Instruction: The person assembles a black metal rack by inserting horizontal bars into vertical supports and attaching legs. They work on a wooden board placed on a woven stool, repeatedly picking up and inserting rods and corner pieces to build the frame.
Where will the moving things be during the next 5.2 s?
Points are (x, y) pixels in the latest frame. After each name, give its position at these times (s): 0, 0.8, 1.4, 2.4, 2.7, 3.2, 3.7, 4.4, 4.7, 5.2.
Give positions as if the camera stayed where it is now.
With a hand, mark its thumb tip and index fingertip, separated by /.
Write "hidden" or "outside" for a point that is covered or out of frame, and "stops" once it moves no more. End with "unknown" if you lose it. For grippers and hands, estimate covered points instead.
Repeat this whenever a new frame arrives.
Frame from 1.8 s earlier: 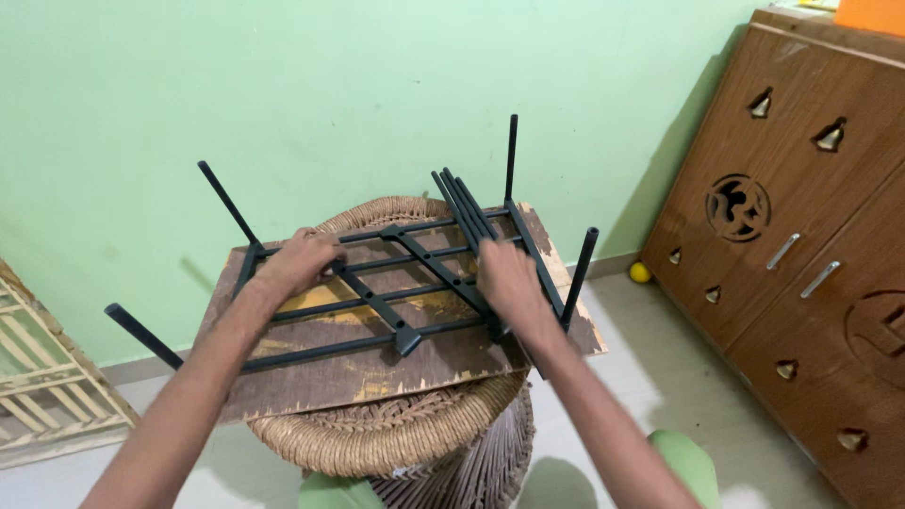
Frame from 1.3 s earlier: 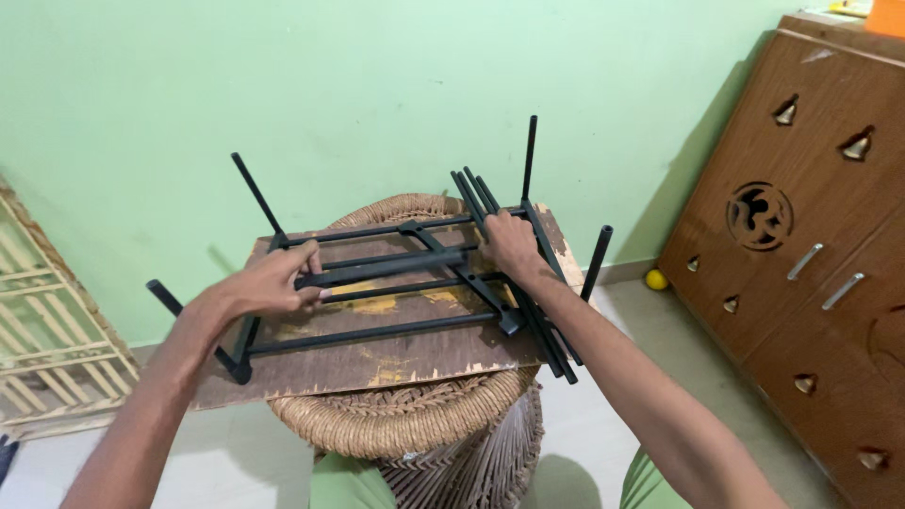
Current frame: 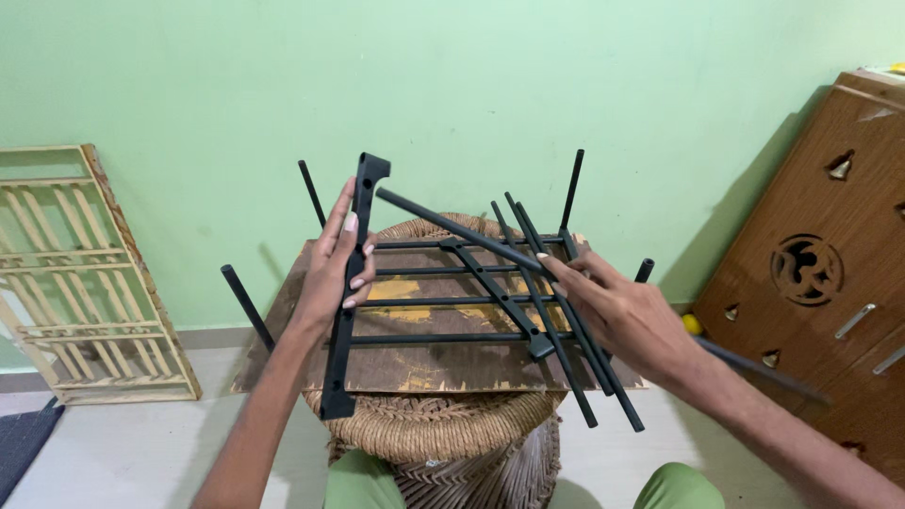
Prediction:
black side support bar with holes: (351, 283) (354, 286) (357, 289) (385, 311) (379, 327) (388, 341) (397, 311) (359, 297) (351, 293) (341, 268)
long black metal rod: (594, 287) (640, 226) (645, 228) (671, 250) (641, 265) (631, 269) (647, 244) (474, 132) (502, 123) (453, 91)
long black metal rod: (542, 308) (542, 308) (542, 308) (542, 308) (542, 308) (542, 308) (542, 308) (542, 308) (537, 303) (493, 295)
left hand: (353, 222)/(345, 176) (368, 212)/(364, 182) (381, 216)/(365, 167) (401, 228)/(394, 186) (396, 248)/(386, 206) (402, 264)/(391, 224) (397, 310)/(390, 268) (347, 276)/(337, 250) (341, 273)/(333, 242) (326, 247)/(320, 213)
right hand: (577, 299)/(549, 258) (612, 223)/(571, 212) (613, 221)/(576, 209) (551, 239)/(523, 215) (532, 254)/(514, 232) (522, 262)/(513, 249) (528, 242)/(521, 224) (504, 273)/(520, 258) (522, 270)/(520, 259) (523, 297)/(529, 273)

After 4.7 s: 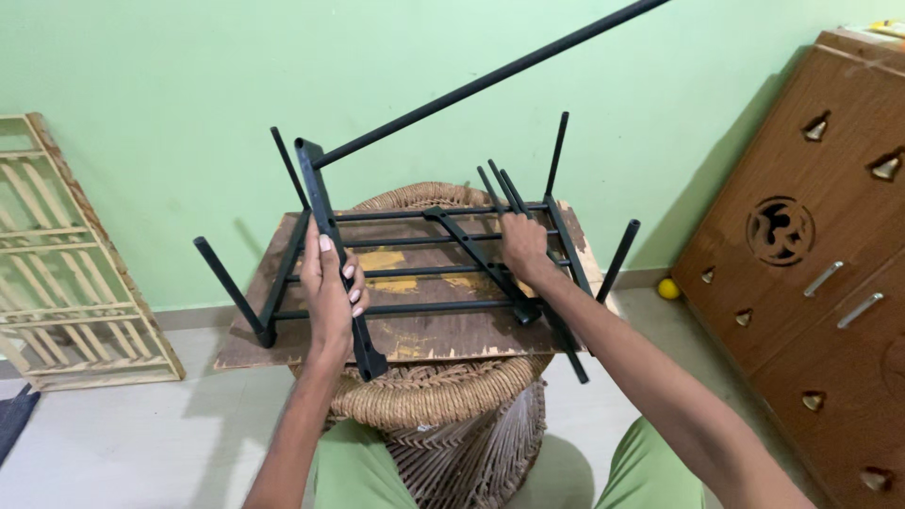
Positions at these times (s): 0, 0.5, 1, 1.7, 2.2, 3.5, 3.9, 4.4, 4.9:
black side support bar with holes: (337, 262) (325, 235) (333, 193) (335, 189) (333, 185) (323, 216) (323, 219) (307, 209) (328, 204)
long black metal rod: (492, 78) (439, 40) (537, 5) (631, 32) (575, 73) (438, 54) (449, 59) (418, 30) (485, 25)
long black metal rod: (529, 269) (506, 245) (597, 211) (623, 150) (579, 161) (511, 91) (521, 98) (480, 77) (575, 82)
long black metal rod: (534, 254) (534, 254) (534, 254) (534, 254) (534, 254) (556, 258) (549, 263) (609, 290) (601, 271)
left hand: (324, 240)/(316, 208) (308, 213)/(300, 177) (320, 174)/(316, 129) (325, 168)/(320, 121) (329, 167)/(313, 122) (310, 197)/(297, 171) (309, 201)/(298, 170) (286, 191)/(282, 159) (307, 185)/(312, 150)
right hand: (512, 238)/(509, 227) (515, 262)/(521, 238) (537, 213)/(536, 186) (539, 167)/(530, 134) (520, 157)/(518, 167) (532, 219)/(542, 217) (537, 242)/(533, 235) (591, 293)/(585, 258) (615, 284)/(569, 254)

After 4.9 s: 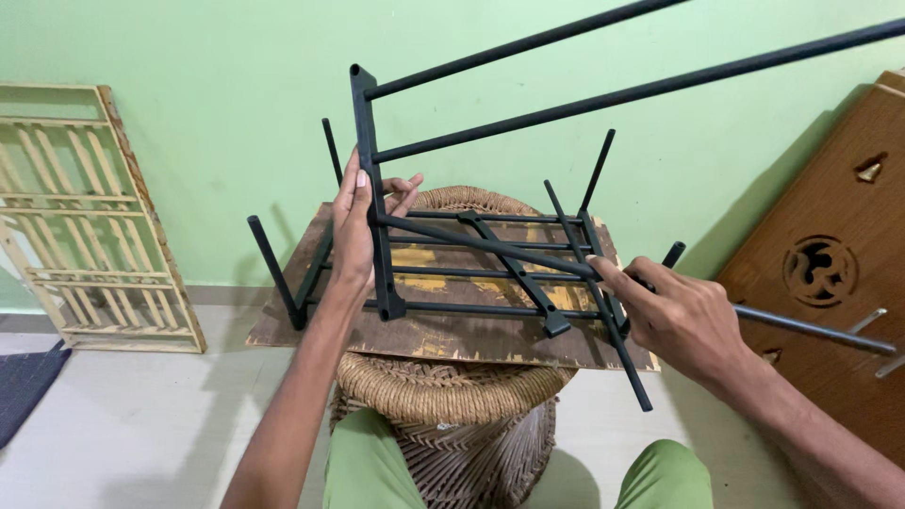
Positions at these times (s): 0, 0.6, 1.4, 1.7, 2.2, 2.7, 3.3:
black side support bar with holes: (375, 194) (382, 195) (375, 181) (379, 200) (371, 194) (352, 196) (346, 179)
long black metal rod: (544, 37) (596, 36) (654, 84) (669, 85) (608, 61) (496, 40) (441, 11)
long black metal rod: (643, 92) (653, 112) (653, 172) (671, 173) (620, 136) (578, 87) (502, 61)
long black metal rod: (633, 283) (654, 261) (652, 237) (667, 240) (632, 209) (603, 154) (588, 101)
long black metal rod: (594, 290) (594, 290) (594, 290) (594, 290) (594, 290) (594, 290) (575, 291)
left hand: (359, 174)/(365, 142) (370, 176)/(376, 142) (365, 170)/(368, 129) (372, 184)/(371, 146) (363, 185)/(361, 150) (341, 178)/(338, 140) (331, 164)/(324, 132)
right hand: (646, 297)/(603, 263) (651, 267)/(611, 250) (614, 245)/(594, 240) (602, 233)/(602, 255) (567, 221)/(573, 220) (556, 255)/(573, 242) (562, 266)/(561, 245)

